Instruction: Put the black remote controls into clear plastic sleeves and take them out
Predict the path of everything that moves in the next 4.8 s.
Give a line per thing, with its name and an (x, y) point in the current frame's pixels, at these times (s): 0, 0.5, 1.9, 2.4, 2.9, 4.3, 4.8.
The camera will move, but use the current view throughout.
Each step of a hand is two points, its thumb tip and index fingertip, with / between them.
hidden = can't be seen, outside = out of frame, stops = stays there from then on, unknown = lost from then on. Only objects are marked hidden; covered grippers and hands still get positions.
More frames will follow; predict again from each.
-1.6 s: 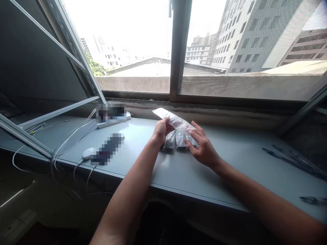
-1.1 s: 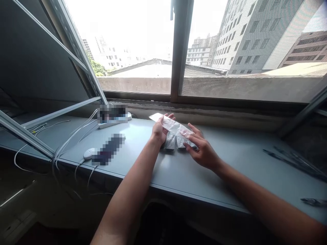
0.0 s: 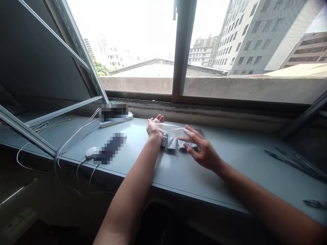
black remote control: (165, 140) (165, 140) (165, 140) (164, 138) (165, 163) (189, 138) (188, 137)
clear plastic sleeve: (173, 129) (173, 126) (156, 125) (154, 122) (156, 123) stops
left hand: (149, 120)/(153, 116) (169, 117)/(167, 117) (149, 115)/(151, 118) (145, 114)/(150, 117) (146, 112)/(150, 116) (149, 116)/(153, 118) (149, 116)/(153, 118)
right hand: (186, 144)/(180, 132) (185, 145)/(181, 132) (172, 159)/(166, 155) (163, 163)/(157, 150) (168, 171)/(167, 169) (190, 133)/(186, 135) (190, 133)/(184, 134)

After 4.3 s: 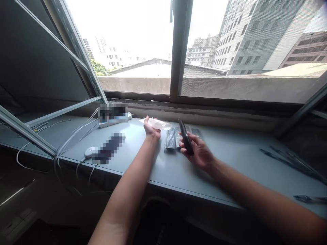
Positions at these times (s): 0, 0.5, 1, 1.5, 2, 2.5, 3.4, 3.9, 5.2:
black remote control: (185, 137) (185, 137) (187, 139) (185, 138) (184, 136) (180, 138) (178, 152) (180, 140) (176, 140)
clear plastic sleeve: (155, 124) (155, 124) (156, 124) (155, 124) (155, 124) (155, 123) (155, 124) (155, 124) (165, 116)
left hand: (147, 116)/(151, 118) (147, 116)/(151, 118) (147, 116)/(151, 117) (147, 116)/(151, 117) (147, 115)/(151, 117) (147, 115)/(150, 117) (146, 116)/(151, 117) (147, 116)/(150, 117) (170, 114)/(174, 113)
right hand: (186, 132)/(183, 134) (186, 132)/(181, 134) (188, 131)/(180, 134) (188, 133)/(183, 135) (186, 133)/(181, 134) (179, 141)/(178, 137) (177, 147)/(176, 147) (177, 148)/(173, 140) (175, 143)/(175, 142)

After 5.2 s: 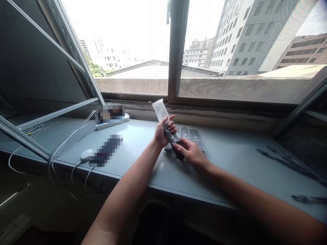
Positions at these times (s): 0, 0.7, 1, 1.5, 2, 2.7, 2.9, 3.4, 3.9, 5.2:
black remote control: (174, 142) (176, 132) (168, 135) (171, 135) (176, 133) (177, 130) (174, 129) (171, 132) (177, 127) (175, 125)
clear plastic sleeve: (163, 117) (170, 120) (163, 126) (166, 127) (173, 128) (175, 128) (173, 129) (171, 134) (178, 129) (175, 126)
left hand: (168, 116)/(172, 114) (179, 121)/(183, 120) (162, 117)/(162, 114) (168, 117)/(169, 116) (178, 121)/(179, 120) (181, 125)/(183, 122) (173, 118)/(178, 118) (166, 116)/(167, 114) (181, 123)/(184, 121) (179, 118)/(183, 116)
right hand: (173, 144)/(173, 144) (176, 141)/(177, 142) (171, 150)/(171, 143) (171, 150)/(173, 141) (175, 142)/(179, 150) (178, 139)/(178, 147) (177, 140)/(177, 149) (174, 142)/(174, 156) (179, 146)/(177, 149) (176, 140)/(173, 150)

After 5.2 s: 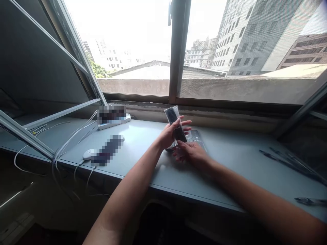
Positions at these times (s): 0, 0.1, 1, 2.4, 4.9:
black remote control: (176, 125) (176, 128) (184, 134) (161, 136) (160, 143)
clear plastic sleeve: (176, 127) (175, 128) (184, 133) (161, 135) (160, 143)
left hand: (180, 119)/(184, 116) (177, 117)/(181, 116) (187, 127)/(195, 131) (164, 126)/(158, 121) (158, 184)/(158, 192)
right hand: (177, 140)/(174, 150) (176, 143)/(174, 153) (180, 148)/(175, 150) (184, 139)/(181, 137) (182, 143)/(178, 141)

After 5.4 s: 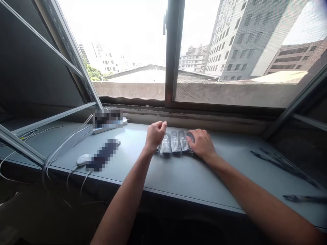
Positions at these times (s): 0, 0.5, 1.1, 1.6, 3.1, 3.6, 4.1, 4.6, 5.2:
black remote control: (192, 139) (193, 143) (189, 135) (167, 134) (175, 150) (175, 149) (173, 148) (175, 151) (176, 153)
clear plastic sleeve: (192, 138) (193, 142) (188, 133) (165, 132) (174, 148) (172, 145) (167, 138) (165, 135) (162, 130)
left hand: (166, 123)/(162, 133) (162, 130)/(159, 138) (166, 126)/(168, 130) (159, 121)/(158, 130) (168, 128)/(172, 131) (168, 128)/(171, 132) (164, 125)/(166, 125) (167, 126)/(170, 131) (168, 128)/(170, 129)
right hand: (187, 137)/(188, 133) (188, 138)/(192, 130) (184, 128)/(187, 131) (167, 141)/(169, 142) (170, 146)/(171, 149) stops

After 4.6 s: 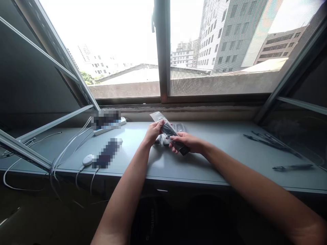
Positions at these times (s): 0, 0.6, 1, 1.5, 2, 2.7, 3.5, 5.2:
black remote control: (175, 138) (176, 139) (176, 138) (195, 123) (193, 135) (193, 132) stops
clear plastic sleeve: (165, 127) (161, 123) (161, 123) (150, 123) (158, 120) (164, 126) (158, 140) hidden
left hand: (166, 119)/(169, 124) (166, 121)/(168, 123) (165, 120)/(166, 120) (148, 119)/(147, 117) (163, 119)/(163, 118) (163, 119)/(166, 116) (145, 120)/(148, 117) unknown
right hand: (170, 138)/(172, 141) (170, 138)/(172, 141) (170, 137)/(172, 140) (189, 119)/(189, 122) (190, 129)/(193, 129) (168, 143)/(162, 140) (168, 156)/(163, 160) (184, 125)/(183, 127)

